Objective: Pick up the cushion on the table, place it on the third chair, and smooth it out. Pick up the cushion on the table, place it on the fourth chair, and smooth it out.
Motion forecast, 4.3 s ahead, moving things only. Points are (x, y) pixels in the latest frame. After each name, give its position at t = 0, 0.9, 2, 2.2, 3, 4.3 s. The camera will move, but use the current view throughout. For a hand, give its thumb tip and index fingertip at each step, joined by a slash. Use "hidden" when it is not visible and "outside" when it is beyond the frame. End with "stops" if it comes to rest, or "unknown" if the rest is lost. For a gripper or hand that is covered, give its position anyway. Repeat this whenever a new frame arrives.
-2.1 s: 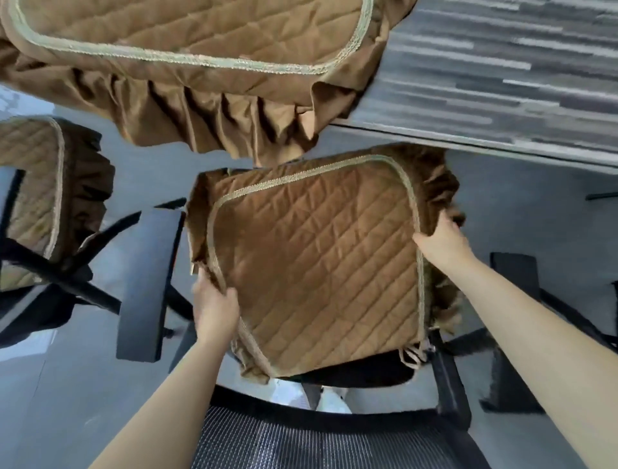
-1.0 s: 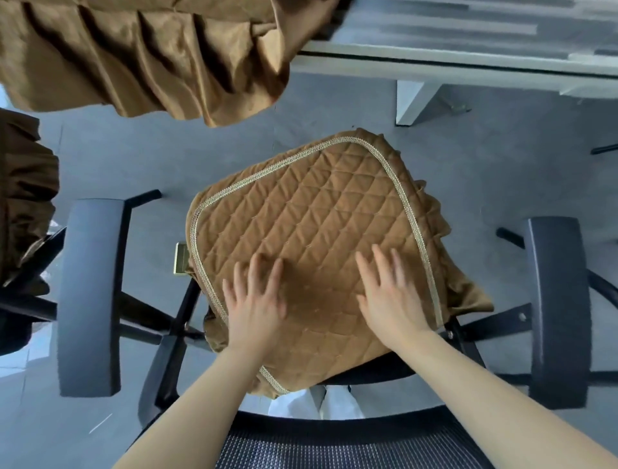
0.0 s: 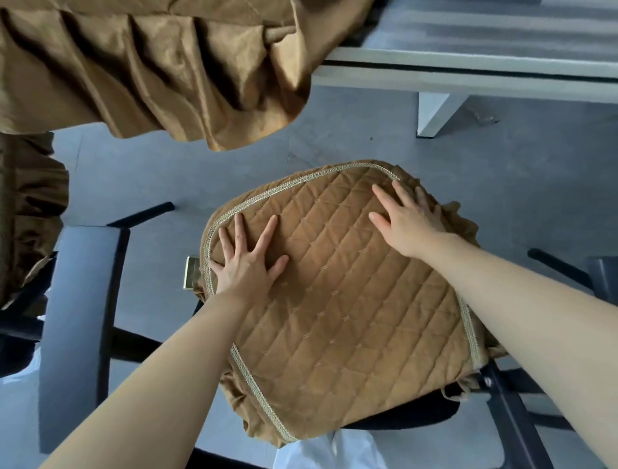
brown quilted cushion with center crease: (164, 53) (164, 53) outside outside outside hidden
left hand: (285, 255)/(273, 217) (153, 250)/(155, 216) outside outside unknown
right hand: (372, 211)/(376, 185) (359, 146)/(347, 124) outside outside unknown

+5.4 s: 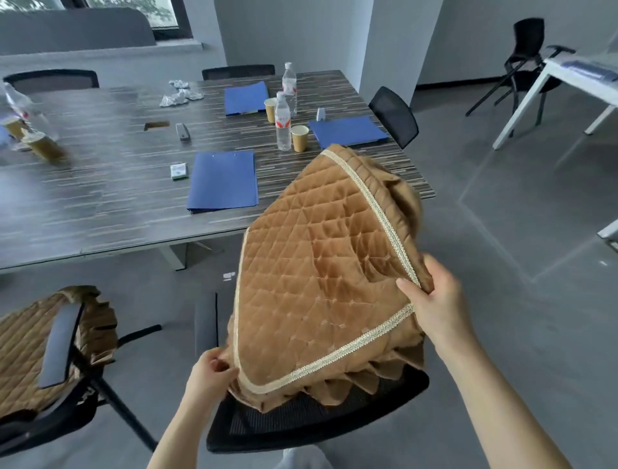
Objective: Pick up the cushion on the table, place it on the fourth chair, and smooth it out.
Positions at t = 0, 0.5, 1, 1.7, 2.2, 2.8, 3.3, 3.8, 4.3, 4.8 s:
brown quilted cushion with center crease: (323, 280) (302, 260) (304, 251) (301, 247) (296, 239) (292, 272) (287, 287) (281, 304) stops
left hand: (239, 370)/(227, 357) (272, 287)/(225, 234) (286, 256)/(276, 258) (236, 244)/(227, 248) (227, 284)/(215, 274) (244, 322)/(236, 318) (252, 318)/(250, 325) (238, 338)/(231, 340) (232, 341)/(232, 334) (258, 310)/(247, 297)
right hand: (400, 282)/(399, 261) (360, 245)/(339, 231) (350, 200)/(335, 188) (373, 269)/(379, 245) (359, 242)/(362, 235) (348, 264)/(354, 264) (333, 258)/(334, 254) (342, 290)/(352, 280) (348, 301)/(355, 294) (285, 289)/(278, 279)

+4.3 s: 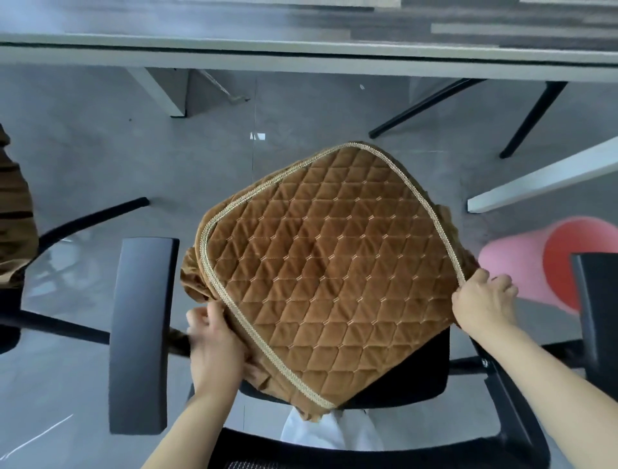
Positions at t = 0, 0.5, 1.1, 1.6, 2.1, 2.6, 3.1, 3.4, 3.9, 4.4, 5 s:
brown quilted cushion with center crease: (328, 276) (328, 269) (326, 266) (325, 264) (331, 266) (335, 302) (340, 312) (342, 313) (348, 308) (344, 317) (344, 306)
left hand: (216, 328)/(221, 307) (280, 264)/(263, 231) (264, 311)/(220, 293) (305, 343)/(263, 323) (275, 328)/(249, 349) (253, 362)/(225, 366) (270, 357)/(239, 333) (260, 291)/(227, 273) (263, 250)/(238, 238) (271, 240)/(262, 199) (312, 202)/(315, 188)
right hand: (468, 296)/(488, 284) (344, 238)/(332, 209) (399, 262)/(415, 226) (420, 288)/(465, 255) (444, 276)/(463, 235) (460, 346)/(475, 328) (443, 336)/(453, 331) (427, 255)/(466, 233) (430, 263)/(468, 258) (412, 227)/(408, 192) (393, 194)/(392, 195)

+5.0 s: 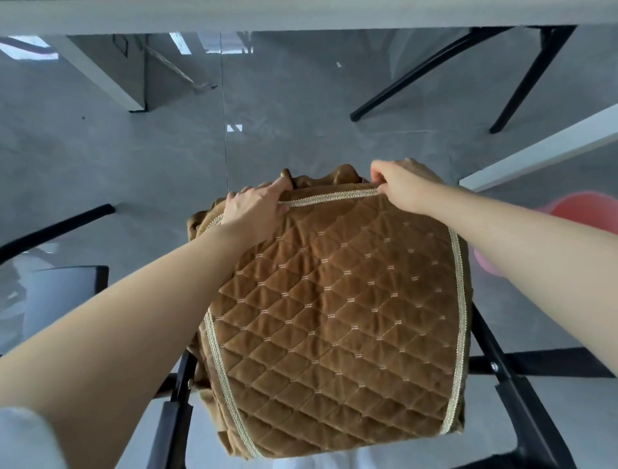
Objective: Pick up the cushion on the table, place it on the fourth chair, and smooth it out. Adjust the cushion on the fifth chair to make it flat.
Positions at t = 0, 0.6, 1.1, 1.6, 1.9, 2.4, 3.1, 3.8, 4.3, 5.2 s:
left hand: (286, 199)/(289, 182) (281, 203)/(274, 182) (282, 349)/(268, 302) outside unknown
right hand: (380, 182)/(379, 184) (389, 194)/(383, 177) (382, 321)/(366, 287) unknown

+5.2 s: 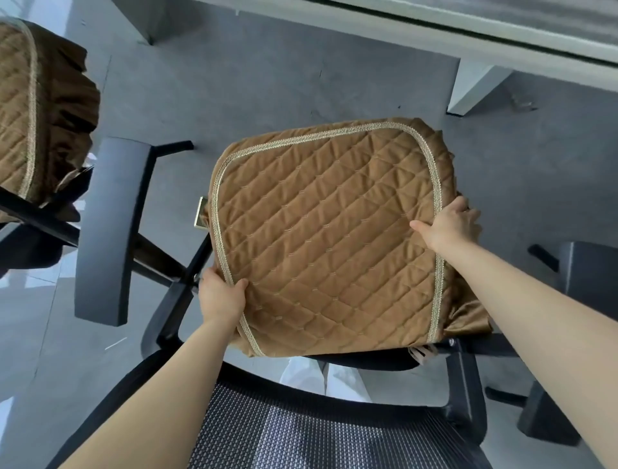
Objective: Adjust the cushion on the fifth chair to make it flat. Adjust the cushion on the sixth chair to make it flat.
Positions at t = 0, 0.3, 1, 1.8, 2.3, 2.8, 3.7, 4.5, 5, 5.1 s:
light brown quilted ruffled cushion: (330, 240) (336, 235) (330, 214) (330, 250) (334, 256) (339, 264) (345, 264) (366, 232) stops
left hand: (244, 281)/(220, 273) (255, 312)/(224, 304) (298, 302)/(282, 310) (267, 223)/(260, 216) (273, 177)/(237, 158) (270, 198)/(236, 168) (274, 197)/(243, 187) outside/(163, 454) unknown
right hand: (415, 222)/(460, 208) (412, 271)/(439, 237) (382, 302)/(425, 306) (379, 230)/(377, 196) (384, 168)/(401, 148) (412, 172)/(405, 158) (453, 215)/(478, 233) outside/(359, 409) unknown

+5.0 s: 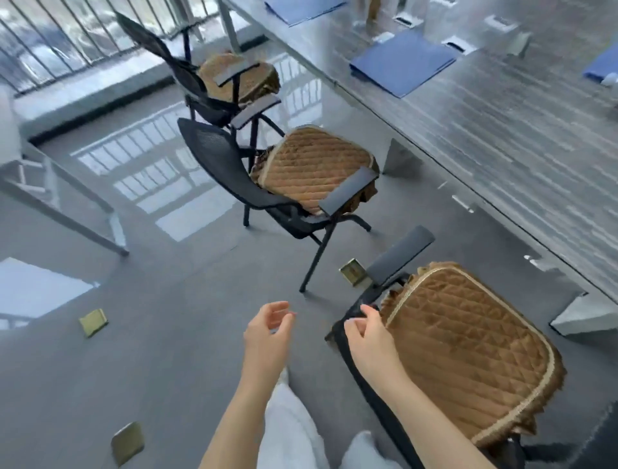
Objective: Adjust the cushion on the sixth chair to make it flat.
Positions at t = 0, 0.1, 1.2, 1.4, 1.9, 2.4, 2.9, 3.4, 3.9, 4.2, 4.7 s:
brown quilted cushion with gold trim: (314, 169) (314, 169) (314, 169) (314, 169) (314, 169) (319, 188) (321, 187) (305, 196) (304, 201) (304, 206) (297, 210)
left hand: (289, 318)/(292, 308) (255, 308)/(256, 297) (225, 131)/(225, 130) (237, 130)/(237, 131) (264, 155)/(262, 162) (273, 170)/(253, 175) (275, 169)/(261, 162) (257, 167)/(251, 159) (270, 157)/(267, 151) (276, 157)/(269, 150) (275, 153)/(276, 144)
right hand: (350, 317)/(360, 301) (314, 303)/(325, 288) (267, 142)/(277, 146) (280, 144)/(289, 151) (300, 168)/(303, 178) (314, 190)/(318, 206) (315, 197)/(329, 211) (304, 211)/(306, 219) (329, 193)/(346, 199) (334, 191)/(355, 195) (338, 190)/(360, 192)

